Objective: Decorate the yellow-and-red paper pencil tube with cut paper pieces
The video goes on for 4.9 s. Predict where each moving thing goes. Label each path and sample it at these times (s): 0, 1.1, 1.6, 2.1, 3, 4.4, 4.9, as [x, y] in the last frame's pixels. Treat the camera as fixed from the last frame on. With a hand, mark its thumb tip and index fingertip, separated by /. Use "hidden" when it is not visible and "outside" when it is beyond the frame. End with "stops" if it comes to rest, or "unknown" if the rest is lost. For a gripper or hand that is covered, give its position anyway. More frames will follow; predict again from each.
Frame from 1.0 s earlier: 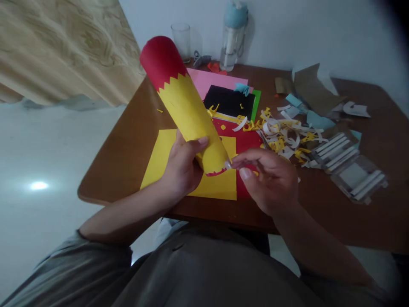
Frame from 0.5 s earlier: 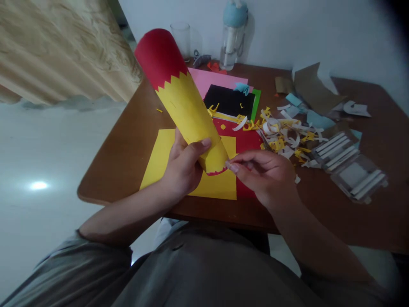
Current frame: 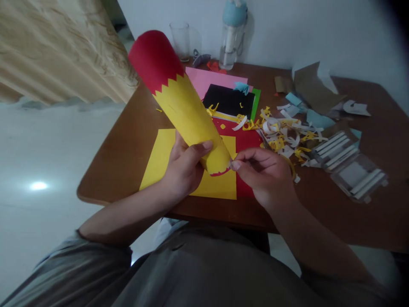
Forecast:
yellow-and-red paper pencil tube: [181, 104] [187, 114] [197, 120] [199, 109] [193, 115] [195, 120] [192, 116]
white tape backing strip: [232, 165] [222, 178] [240, 161] [212, 179] [210, 177] [211, 177] [216, 175]
left hand: [212, 141]/[203, 125] [206, 139]/[213, 136] [231, 143]/[220, 127] [188, 117]/[211, 129] [204, 128]/[201, 127] [209, 129]/[203, 128] [211, 132]/[198, 128]
right hand: [230, 164]/[236, 164] [229, 162]/[227, 154] [225, 166]/[240, 142] [223, 179]/[229, 166] [223, 174]/[223, 175] [227, 173]/[226, 174] [236, 172]/[230, 177]

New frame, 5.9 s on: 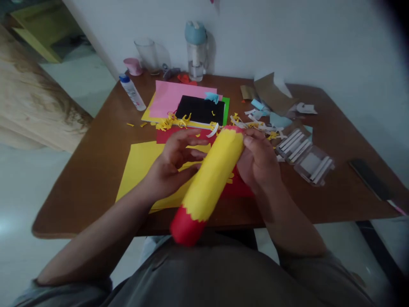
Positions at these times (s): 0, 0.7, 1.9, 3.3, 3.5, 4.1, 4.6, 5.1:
yellow-and-red paper pencil tube: [210, 182] [194, 189] [190, 191] hidden [182, 195] [184, 199] [190, 190] [187, 194]
white tape backing strip: [209, 159] [211, 155] [213, 161] [214, 164] [214, 164] [219, 166] [225, 151] [235, 150]
left hand: [208, 168]/[196, 135] [203, 167]/[209, 154] [209, 170]/[210, 167] unknown
right hand: [240, 137]/[238, 138] [214, 162]/[212, 160] [219, 163]/[212, 164] [219, 166]/[217, 166] [220, 164]/[216, 166] [224, 167]/[227, 172] [233, 155]/[238, 158] [258, 140]/[260, 150]

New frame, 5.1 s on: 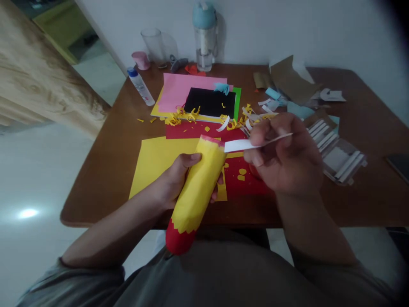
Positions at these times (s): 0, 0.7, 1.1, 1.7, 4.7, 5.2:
yellow-and-red paper pencil tube: [197, 191] [196, 192] [200, 185] [197, 187] [204, 182] [203, 184]
white tape backing strip: [251, 144] [266, 139] [272, 148] hidden hidden hidden
left hand: [199, 154]/[219, 169] [200, 155]/[217, 164] [210, 156]/[214, 152] [200, 157]/[212, 161] [209, 154]/[214, 151] [206, 153]/[219, 162]
right hand: [281, 132]/[281, 145] [306, 129]/[303, 142] [299, 148]/[308, 159] [239, 140]/[233, 142] unknown

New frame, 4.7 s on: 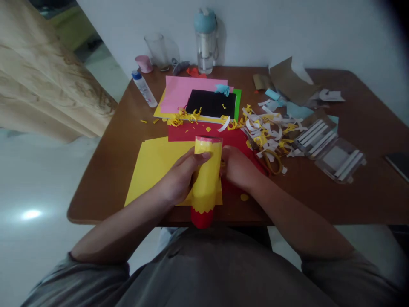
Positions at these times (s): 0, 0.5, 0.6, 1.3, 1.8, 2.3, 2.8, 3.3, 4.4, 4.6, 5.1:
long yellow paper strip: hidden hidden hidden [234, 144] [241, 141] [243, 138] [243, 150] [230, 154] [228, 153] stops
left hand: [211, 153]/[215, 150] [208, 151]/[220, 161] [207, 150]/[220, 159] [211, 148]/[216, 155] [216, 151]/[222, 161] [215, 151]/[221, 160] [211, 150]/[218, 156] [213, 160]/[225, 159] [212, 157]/[221, 156] [219, 163]/[222, 161] [209, 157]/[219, 158]

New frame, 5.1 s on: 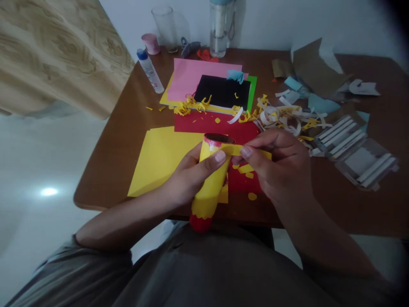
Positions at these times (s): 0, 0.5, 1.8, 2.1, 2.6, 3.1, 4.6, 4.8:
yellow-and-red paper pencil tube: [209, 183] [208, 183] [212, 195] [211, 197] [213, 198] [215, 201] [215, 193] [215, 194]
long yellow paper strip: [240, 150] [239, 150] [236, 157] [239, 165] [239, 171] [237, 170] [238, 161] [238, 162]
left hand: [221, 152]/[230, 153] [220, 151]/[232, 153] [207, 150]/[234, 173] [208, 166]/[235, 171] [217, 170]/[238, 180] [212, 189]/[238, 175] [222, 155]/[233, 161] [218, 152]/[231, 168]
right hand: [238, 152]/[253, 151] [238, 150]/[253, 151] [241, 162]/[256, 157] [243, 168]/[263, 166] [241, 175]/[263, 172] [234, 178]/[256, 170] [243, 169]/[258, 167] [241, 166]/[255, 165]

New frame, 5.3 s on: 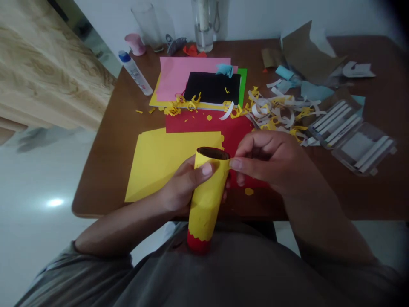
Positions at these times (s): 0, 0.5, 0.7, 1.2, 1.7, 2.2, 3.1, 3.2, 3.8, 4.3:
yellow-and-red paper pencil tube: [206, 199] [213, 200] [209, 192] [208, 193] [208, 194] [210, 195] [209, 187] [208, 188] [207, 192] [207, 196]
long yellow paper strip: [224, 164] [227, 157] [226, 156] [226, 158] [227, 163] [225, 159] [233, 151] [233, 154] [233, 159] [230, 162]
left hand: [210, 165]/[225, 172] [214, 169]/[227, 163] [209, 158]/[222, 156] [221, 169]/[224, 158] [220, 177]/[223, 160] [210, 163]/[225, 156] [206, 160]/[218, 146] [196, 157]/[219, 153] [193, 154]/[222, 167] [190, 162]/[221, 163]
right hand: [226, 169]/[238, 167] [227, 163]/[241, 162] [229, 165]/[239, 160] [230, 168]/[241, 162] [228, 171]/[243, 166] [223, 164]/[240, 164] [237, 157]/[252, 164] [237, 159]/[251, 166] [233, 166]/[252, 174] [226, 170]/[246, 174]

